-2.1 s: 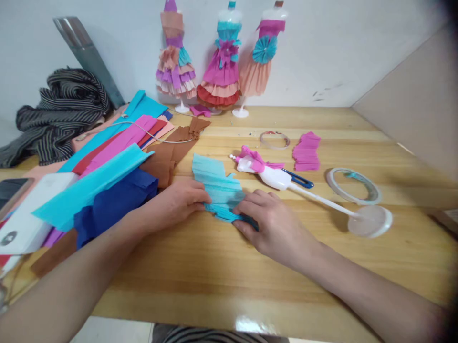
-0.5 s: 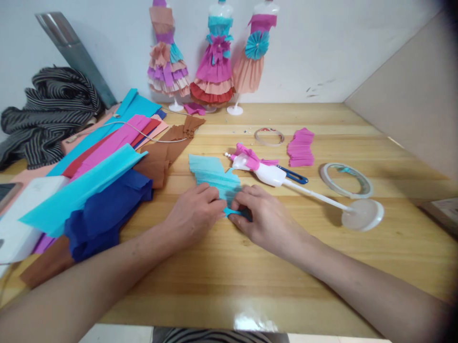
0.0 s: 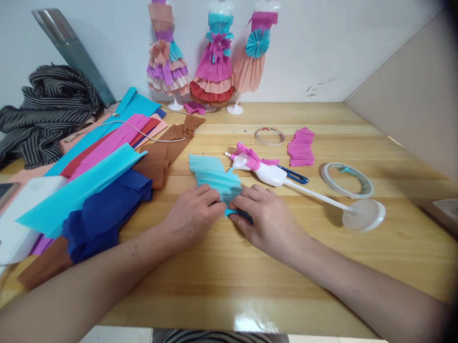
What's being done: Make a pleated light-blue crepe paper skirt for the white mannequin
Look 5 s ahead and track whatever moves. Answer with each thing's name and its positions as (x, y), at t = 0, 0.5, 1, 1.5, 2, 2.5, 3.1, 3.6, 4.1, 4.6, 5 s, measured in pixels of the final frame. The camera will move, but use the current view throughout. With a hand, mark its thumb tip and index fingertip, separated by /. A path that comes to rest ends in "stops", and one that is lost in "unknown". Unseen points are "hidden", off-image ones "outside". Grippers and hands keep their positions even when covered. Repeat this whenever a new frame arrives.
left hand: (222, 208)/(220, 213) (223, 210)/(219, 216) (212, 193)/(217, 191) (199, 183)/(209, 183) (202, 188)/(204, 198) (201, 190)/(204, 199) (200, 199)/(208, 205) (209, 201)/(206, 205) (209, 194)/(205, 202) (209, 189)/(204, 200) (213, 193)/(202, 203)
right hand: (233, 211)/(233, 214) (230, 211)/(234, 219) (232, 211)/(231, 215) (232, 210)/(227, 202) (232, 209)/(229, 202) (231, 210)/(229, 209) (230, 212)/(232, 217) (232, 211)/(225, 206) (233, 209)/(228, 206) (232, 210)/(231, 214) (233, 209)/(231, 213)

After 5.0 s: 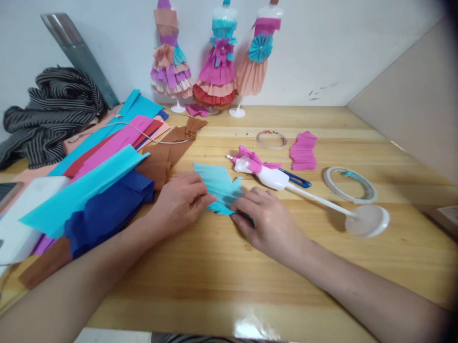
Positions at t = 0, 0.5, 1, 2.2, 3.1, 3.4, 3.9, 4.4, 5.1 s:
pleated light-blue crepe paper: (221, 190) (222, 190) (222, 188) (222, 189) (224, 188) (225, 188) (226, 187) (225, 191) (246, 183)
left hand: (215, 195)/(204, 205) (217, 198)/(207, 208) (211, 191)/(211, 197) (222, 211)/(218, 205) (225, 209)/(221, 207) (223, 207)/(219, 210) (224, 208)/(222, 208) (222, 201)/(223, 192) (192, 175)/(197, 165)
right hand: (235, 212)/(233, 216) (235, 211)/(228, 206) (236, 211)/(230, 206) (235, 209)/(233, 208) (235, 209)/(234, 213) (234, 210)/(233, 213) (235, 209)/(234, 215) (235, 211)/(234, 215) (258, 191)/(253, 200)

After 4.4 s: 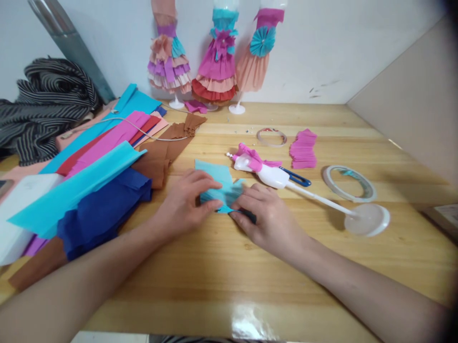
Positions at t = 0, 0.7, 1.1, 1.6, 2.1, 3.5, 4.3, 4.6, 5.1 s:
pleated light-blue crepe paper: (224, 190) (247, 181) (255, 191) (218, 204) (223, 193) (222, 196) (218, 190) (219, 188) (226, 194)
left hand: (221, 199)/(222, 190) (191, 173)/(195, 163) (196, 176)/(197, 164) (216, 194)/(219, 178) (225, 201)/(224, 188) (213, 194)/(216, 199) (232, 219)/(224, 214) (224, 206)/(220, 213) (225, 206)/(221, 215)
right hand: (234, 210)/(233, 214) (260, 190)/(254, 199) (263, 200)/(254, 205) (237, 215)/(237, 223) (238, 204)/(237, 212) (234, 205)/(238, 215) (230, 207)/(233, 211) (230, 207)/(232, 211) (258, 206)/(243, 204)

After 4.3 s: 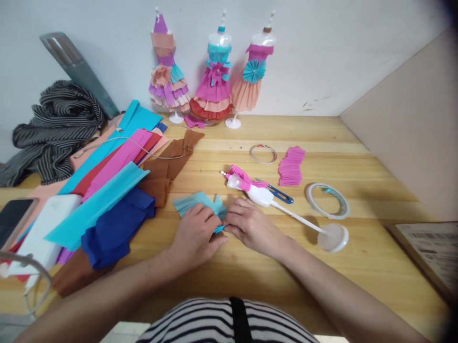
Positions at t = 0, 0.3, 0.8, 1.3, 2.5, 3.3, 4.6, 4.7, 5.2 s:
left hand: (223, 234)/(218, 229) (217, 224)/(215, 229) (218, 223)/(215, 230) (217, 223)/(215, 228) (211, 219)/(206, 222) (211, 215)/(209, 222) (206, 213)/(202, 217) (205, 212)/(203, 216) (199, 208)/(198, 216)
right hand: (222, 225)/(225, 227) (222, 225)/(224, 227) (244, 227)/(232, 224) (219, 227)/(225, 230) (222, 222)/(223, 221) stops

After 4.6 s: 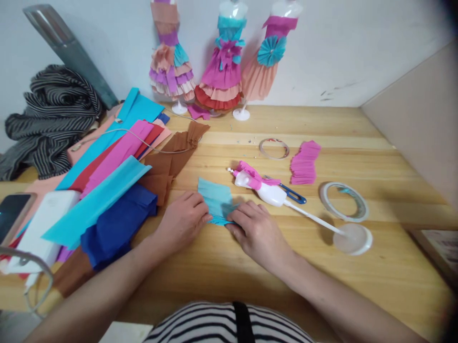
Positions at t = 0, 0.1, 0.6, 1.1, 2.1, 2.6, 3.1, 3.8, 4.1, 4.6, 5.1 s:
left hand: (211, 213)/(206, 217) (210, 212)/(208, 215) (203, 207)/(203, 216) (218, 225)/(214, 220) (221, 217)/(220, 216) (223, 220)/(219, 224) (221, 216)/(220, 219) (218, 214)/(219, 217) (219, 213)/(220, 216) (220, 211)/(219, 212) (220, 211)/(223, 209)
right hand: (228, 223)/(229, 224) (228, 223)/(228, 223) (228, 223)/(226, 222) (228, 222)/(228, 224) (228, 220)/(230, 223) (231, 220)/(232, 227) (230, 219)/(232, 225) (230, 216)/(232, 221) (230, 216)/(230, 215) (232, 214)/(231, 213) (231, 214)/(231, 219)

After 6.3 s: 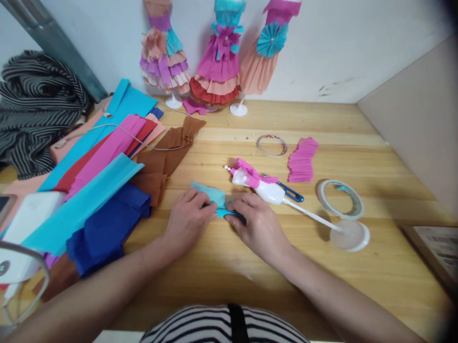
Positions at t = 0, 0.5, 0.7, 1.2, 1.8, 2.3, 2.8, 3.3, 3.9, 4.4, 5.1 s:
pleated light-blue crepe paper: (218, 202) (219, 197) (223, 185) (234, 155) (232, 151) (229, 149) (226, 144) (228, 144) (219, 146) (217, 140) (217, 145)
blue utility knife: (290, 192) (290, 192) (290, 192) (290, 192) (290, 192) (290, 192) (290, 192) (290, 192) (278, 186) (298, 172) (241, 167)
left hand: (215, 208)/(215, 211) (204, 208)/(208, 210) (237, 224)/(230, 226) (256, 176)/(242, 185) (252, 167)/(232, 185) (244, 161)/(235, 181) (246, 163)/(232, 178) (244, 161)/(231, 179) (229, 147)/(217, 163) (230, 143)/(215, 157) (229, 143)/(217, 159)
right hand: (229, 212)/(227, 213) (234, 206)/(234, 212) (239, 204)/(238, 209) (253, 174)/(248, 180) (245, 170)/(240, 172) (242, 172)/(238, 172) (247, 171)/(242, 175) (243, 172)/(238, 180) (295, 185)/(294, 187) (302, 176)/(325, 180) (243, 171)/(238, 181)

